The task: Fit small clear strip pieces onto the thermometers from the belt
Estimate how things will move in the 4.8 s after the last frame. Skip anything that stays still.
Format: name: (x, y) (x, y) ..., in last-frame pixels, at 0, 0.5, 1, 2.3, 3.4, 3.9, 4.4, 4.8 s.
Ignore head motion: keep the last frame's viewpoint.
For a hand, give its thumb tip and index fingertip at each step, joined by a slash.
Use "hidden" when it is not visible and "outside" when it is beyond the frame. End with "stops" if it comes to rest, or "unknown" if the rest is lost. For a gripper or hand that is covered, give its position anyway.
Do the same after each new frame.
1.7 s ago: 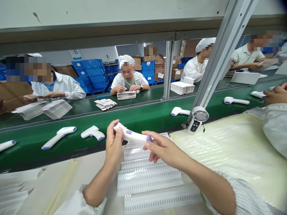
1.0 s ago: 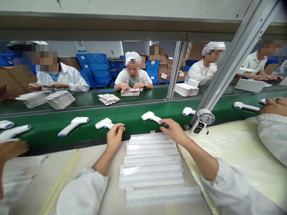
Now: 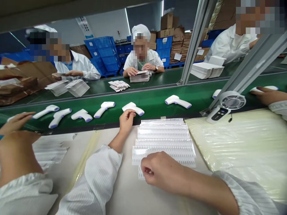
white and purple thermometer: (104, 108) (112, 106) (169, 139) (171, 142) (205, 102) stops
white and purple thermometer: (60, 117) (60, 117) (60, 117) (60, 117) (60, 117) (60, 117) (96, 123) (164, 135)
left hand: (132, 112)/(134, 112) (120, 97)/(117, 96) (166, 122)/(162, 110) (159, 119)/(160, 111) (125, 109)/(128, 106) (127, 111)/(129, 105) unknown
right hand: (150, 174)/(148, 181) (154, 132)/(154, 134) (167, 115)/(167, 118) (167, 113)/(171, 113) (154, 154)/(151, 158) (147, 169)/(145, 173) (152, 162)/(152, 167) (170, 122)/(172, 125)

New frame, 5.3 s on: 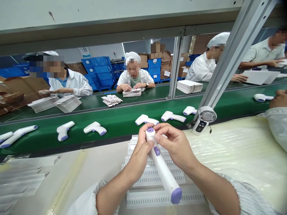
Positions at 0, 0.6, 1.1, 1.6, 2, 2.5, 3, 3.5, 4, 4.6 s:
white and purple thermometer: (162, 164) (165, 164) (138, 132) (137, 124) (186, 113) stops
white and purple thermometer: (65, 130) (65, 130) (65, 130) (65, 130) (65, 130) (65, 130) (107, 132) (112, 125) (151, 172) (165, 165)
left hand: (153, 140)/(153, 126) (149, 134)/(151, 129) (129, 118)/(128, 112) (122, 119)/(115, 110) (126, 121)/(120, 112) (125, 123)/(123, 117) (117, 114)/(114, 111) (120, 117)/(118, 113) (155, 148)/(154, 135) (151, 139)/(155, 136)
right hand: (154, 136)/(156, 139) (152, 136)/(160, 138) (146, 136)/(141, 128) (145, 132)/(140, 126) (137, 192)/(133, 193) (137, 194)/(135, 202) (134, 198)/(132, 203) (142, 152)/(145, 155) (152, 142)/(154, 145) (154, 141)/(157, 144)

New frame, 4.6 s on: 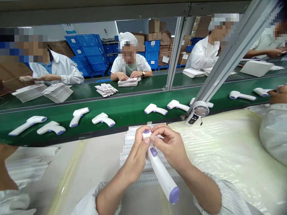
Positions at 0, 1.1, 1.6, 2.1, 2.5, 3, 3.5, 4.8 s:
white and purple thermometer: (160, 165) (142, 115) stops
left hand: (147, 135)/(151, 130) (141, 177)/(145, 175) (141, 184)/(145, 182) (146, 185)/(148, 185) (139, 183)/(138, 187) (133, 179)/(132, 185) (129, 180)/(132, 180) (115, 189)/(132, 183)
right hand: (150, 137)/(152, 140) (157, 164)/(155, 160) (164, 183)/(159, 179) (162, 185)/(159, 182) (172, 180)/(173, 184) (177, 174)/(176, 181) (177, 168)/(176, 172) (191, 175)/(183, 174)

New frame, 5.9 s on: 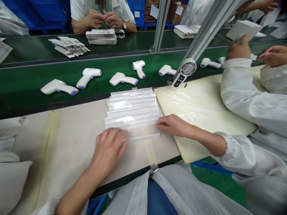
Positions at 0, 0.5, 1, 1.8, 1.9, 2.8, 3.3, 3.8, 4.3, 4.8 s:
white and purple thermometer: (139, 68) (139, 68) (148, 62) (144, 135) (146, 133) (148, 132) (73, 42) (171, 38) stops
white and purple thermometer: (89, 76) (89, 76) (89, 76) (89, 76) (89, 76) (89, 76) (139, 66) (140, 72) (147, 66) (113, 106)
long strip of small clear labels: (137, 139) (132, 136) (126, 136) stops
left hand: (124, 138)/(125, 132) (127, 137)/(134, 134) (111, 128)/(114, 119) (147, 108)/(140, 101) (146, 110)/(139, 101) (137, 107)/(137, 101) (84, 58)/(75, 54) (97, 67)/(92, 59) (108, 68)/(102, 63) (118, 97)/(108, 90)
right hand: (159, 127)/(158, 131) (161, 133)/(161, 136) (146, 64)/(148, 57) (145, 106)/(147, 108) (143, 110)/(145, 111) (139, 109)/(148, 111) (134, 72)/(136, 70) (143, 63)/(145, 63) (132, 68)/(133, 64) (136, 125)/(121, 132)

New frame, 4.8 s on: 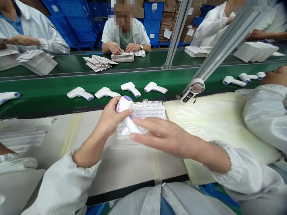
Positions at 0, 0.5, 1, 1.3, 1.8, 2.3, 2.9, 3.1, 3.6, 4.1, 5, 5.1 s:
white and purple thermometer: (128, 116) (133, 149) (144, 148) (153, 155) (156, 152) (154, 153) (129, 111) (108, 91) (136, 88) stops
long strip of small clear labels: (135, 148) (135, 148) (135, 148) (135, 148) (135, 148) (135, 148) (135, 148) (135, 148) (135, 148) (137, 146) (136, 144) (134, 141)
left hand: (134, 109)/(126, 102) (138, 128)/(136, 118) (146, 128)/(143, 120) (150, 133)/(148, 122) (148, 131)/(149, 122) (144, 129)/(147, 126) (142, 124)/(142, 119) (121, 96)/(120, 98) (111, 96)/(107, 91) (143, 150)/(148, 142) (143, 144)/(151, 135) (135, 124)/(139, 115)
right hand: (148, 136)/(135, 140) (167, 146)/(164, 148) (163, 141)/(165, 143) (151, 130)/(154, 132) (150, 128)/(153, 130) (149, 127)/(158, 127) (138, 133)/(132, 117) (143, 133)/(137, 118) (165, 147)/(158, 137) (159, 147)/(155, 140) (161, 133)/(160, 137) (157, 125)/(157, 129)

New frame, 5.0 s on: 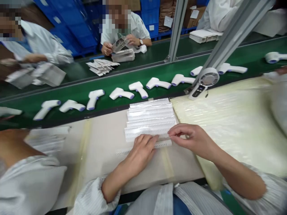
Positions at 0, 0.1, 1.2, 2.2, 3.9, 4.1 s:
white and purple thermometer: (95, 98) (95, 98) (166, 142) (167, 142) (151, 84) (151, 84)
white and purple thermometer: (47, 109) (47, 109) (47, 109) (47, 109) (96, 102) (123, 149)
left hand: (151, 145)/(159, 136) (141, 126)/(144, 116) (163, 124)/(158, 114) (156, 120)/(157, 116) (105, 97)/(95, 84) (130, 124)/(124, 111)
right hand: (169, 135)/(169, 139) (164, 128)/(164, 132) (160, 120)/(163, 122) (158, 120)/(165, 122) (169, 141)/(165, 143) (168, 141)/(167, 146)

